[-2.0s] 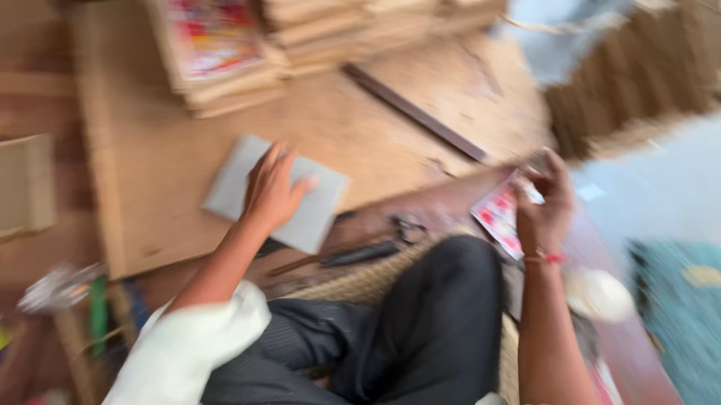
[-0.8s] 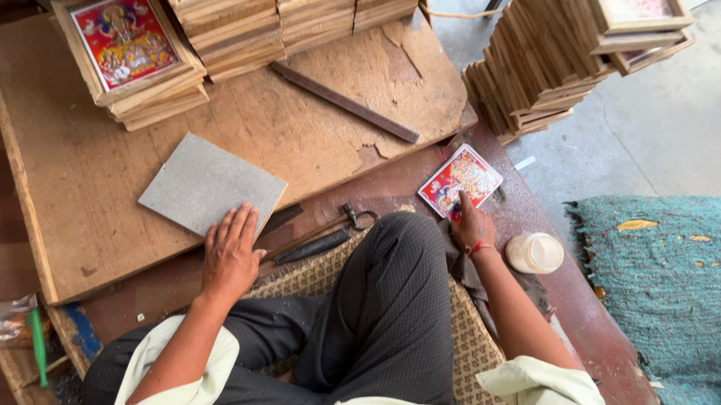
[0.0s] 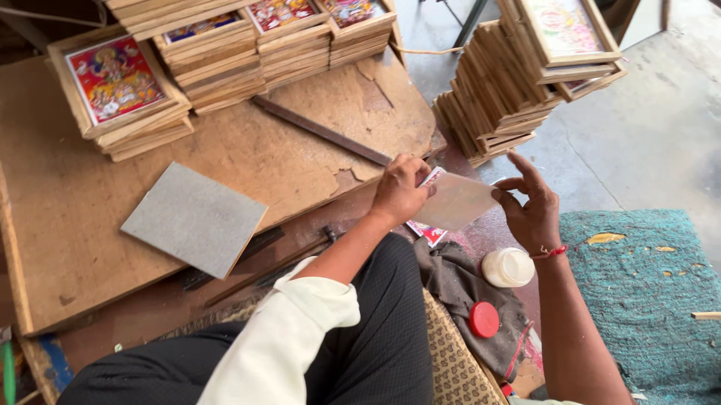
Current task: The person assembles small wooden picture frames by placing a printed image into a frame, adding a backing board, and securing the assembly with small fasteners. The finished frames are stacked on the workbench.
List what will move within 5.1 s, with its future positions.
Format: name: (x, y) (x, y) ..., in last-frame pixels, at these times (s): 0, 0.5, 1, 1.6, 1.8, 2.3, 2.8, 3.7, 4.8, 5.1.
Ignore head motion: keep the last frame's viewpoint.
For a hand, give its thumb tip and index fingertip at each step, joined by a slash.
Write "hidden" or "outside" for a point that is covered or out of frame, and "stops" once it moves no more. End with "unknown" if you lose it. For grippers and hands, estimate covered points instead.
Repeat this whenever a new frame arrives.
red deity print with white back: (456, 200) (460, 164) (215, 178) (197, 218) (202, 215) (210, 213) stops
left hand: (434, 188)/(426, 174) (434, 186)/(430, 183) (189, 204)/(185, 201) (186, 238)/(160, 227) (211, 241)/(185, 223) (218, 242)/(185, 222) (218, 242)/(179, 221) (220, 241)/(179, 221) (215, 241)/(200, 236) (224, 244)/(205, 239)
right hand: (496, 193)/(512, 153) (482, 208)/(536, 179) (513, 276)/(530, 257) (505, 258)/(521, 250) (499, 253)/(513, 245) (512, 251)/(524, 242) (320, 201)/(311, 181) (226, 224)/(211, 212) (179, 211)/(165, 203) (183, 219)/(164, 211)

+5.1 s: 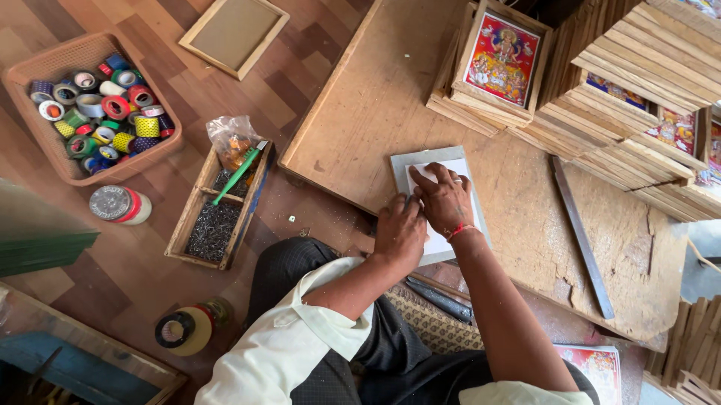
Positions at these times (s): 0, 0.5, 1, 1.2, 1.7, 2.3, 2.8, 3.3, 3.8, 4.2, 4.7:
small wooden frame with grey backing: (440, 205) (440, 205) (440, 205) (440, 205) (440, 205) (440, 205) (440, 205) (440, 205) (435, 205) (439, 180) (426, 204)
red deity print with white back: (443, 206) (443, 206) (444, 207) (443, 207) (444, 206) (443, 207) (443, 206) (442, 207) (457, 209) (556, 223) (528, 202)
left hand: (426, 238)/(416, 219) (424, 238)/(418, 201) (422, 232)/(419, 200) (419, 228)/(417, 204) (423, 233)/(420, 199) (425, 229)/(417, 177) (423, 233)/(419, 184) (425, 232)/(419, 187) (415, 211)/(396, 198) (430, 224)/(422, 224) (404, 251)/(410, 239)
right hand: (419, 191)/(412, 173) (483, 223)/(480, 209) (475, 251)/(477, 238) (473, 251)/(473, 237) (429, 270)/(427, 250) (437, 225)/(435, 208) (460, 201)/(465, 183) (460, 206)/(463, 184) (461, 257)/(480, 230) (578, 265)/(571, 257) (543, 248)/(536, 245)

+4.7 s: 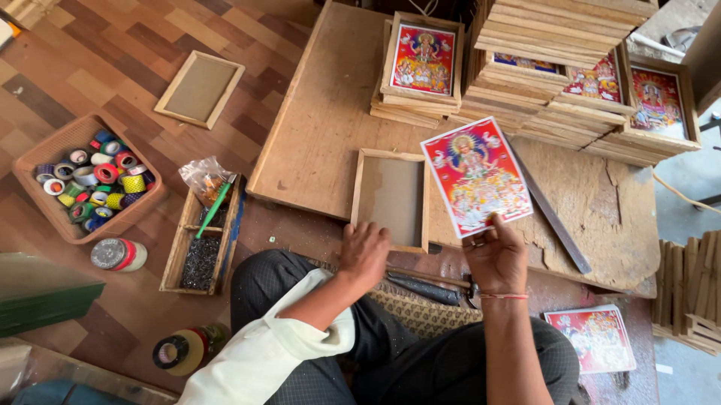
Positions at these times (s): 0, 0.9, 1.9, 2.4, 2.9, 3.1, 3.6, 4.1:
small wooden frame with grey backing: (391, 200) (408, 205) stops
red deity print with white back: (477, 177) (413, 205) stops
left hand: (380, 248)/(383, 236) (394, 219)/(393, 202) (395, 227)/(398, 208) (396, 228)/(399, 207) (397, 231)/(401, 206) (389, 233)/(399, 209) (434, 201)/(421, 168) (390, 208)/(383, 177)
right hand: (499, 216)/(493, 214) (434, 235)/(434, 243) (425, 238)/(426, 245) (426, 241)/(426, 246) (423, 245)/(454, 218) (402, 245)/(440, 204) (394, 254)/(448, 205) (394, 253)/(450, 204)

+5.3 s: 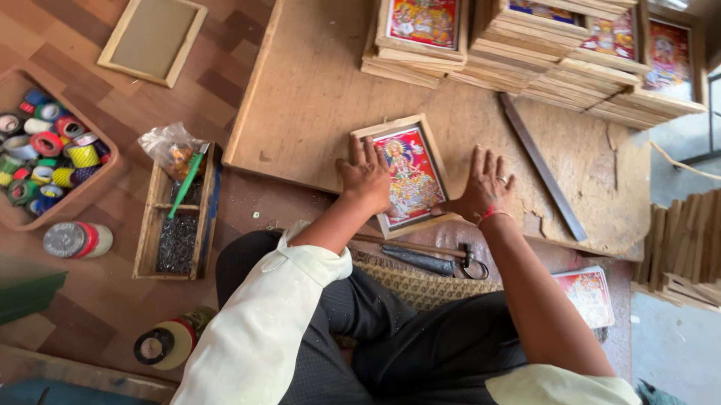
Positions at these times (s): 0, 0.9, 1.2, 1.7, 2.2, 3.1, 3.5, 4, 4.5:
small wooden frame with grey backing: (403, 175) (403, 175) (401, 172) (408, 130) outside (415, 3) stops
small wooden frame with brown backing: (152, 37) (152, 37) (152, 37) (152, 37) (152, 37) (164, 55) (235, 32) (387, 149) (389, 155)
red deity print with white back: (406, 175) (398, 175) (399, 172) (402, 130) outside (415, 3) stops
left hand: (395, 220)/(376, 143) (438, 184)/(421, 149) (417, 221)/(414, 217) (408, 190)/(418, 182) (411, 58)/(423, 33) (186, 90)/(176, 80) outside (436, 76)/(428, 56) (366, 222)/(390, 194)
right hand: (432, 215)/(481, 146) (429, 224)/(453, 169) (427, 215)/(455, 164) (508, 164)/(532, 149) (492, 169)/(509, 153) (474, 176)/(500, 154) (485, 170)/(509, 151) (496, 166)/(515, 150) (545, 195)/(582, 179)

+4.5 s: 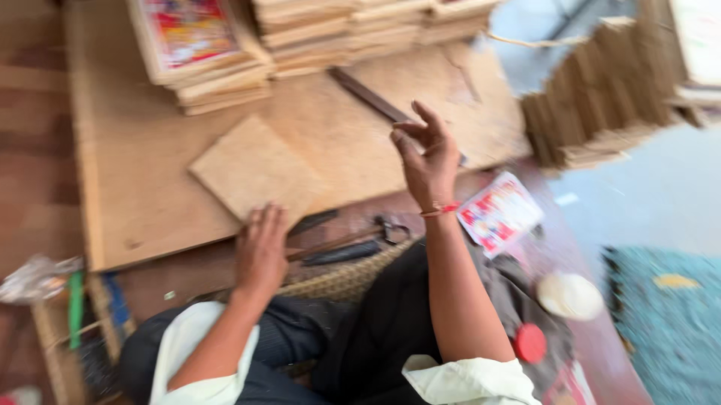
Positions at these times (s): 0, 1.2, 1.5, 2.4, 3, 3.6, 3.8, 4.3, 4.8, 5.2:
small wooden frame with brown backing: (259, 174) (275, 178) stops
red deity print with white back: (500, 214) (512, 192) (418, 190) (274, 187) (271, 184) (276, 182) (280, 180) stops
left hand: (273, 244)/(280, 208) (321, 229)/(306, 206) (380, 212)/(363, 179) (275, 217)/(259, 196) (274, 215)/(253, 196) (282, 211)/(258, 185) (277, 213)/(251, 183) (299, 208)/(263, 178) (301, 209)/(266, 182) (301, 208)/(268, 183)
right hand: (404, 140)/(426, 109) (538, 202)/(559, 173) (449, 185)/(451, 130) (581, 317)/(606, 306) (537, 313)/(559, 294) (541, 311)/(567, 289) (581, 278)/(601, 273) (311, 182)/(297, 173) (305, 190)/(297, 171) (304, 147)/(298, 136)

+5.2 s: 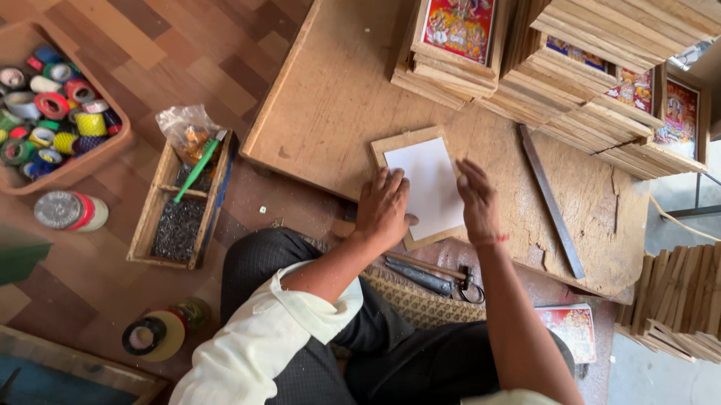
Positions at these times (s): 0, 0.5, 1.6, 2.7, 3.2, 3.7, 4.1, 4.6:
left hand: (414, 221)/(403, 181) (411, 216)/(401, 181) (415, 220)/(404, 189) (409, 217)/(400, 188) (409, 217)/(403, 191) (410, 216)/(403, 189) (409, 217)/(403, 166) (404, 214)/(398, 166)
right hand: (456, 175)/(453, 162) (438, 158)/(437, 140) (450, 162)/(445, 148) (421, 251)/(420, 229) (469, 233)/(471, 218) (466, 239)/(464, 224) (442, 246)/(437, 233) (445, 223)/(407, 205)

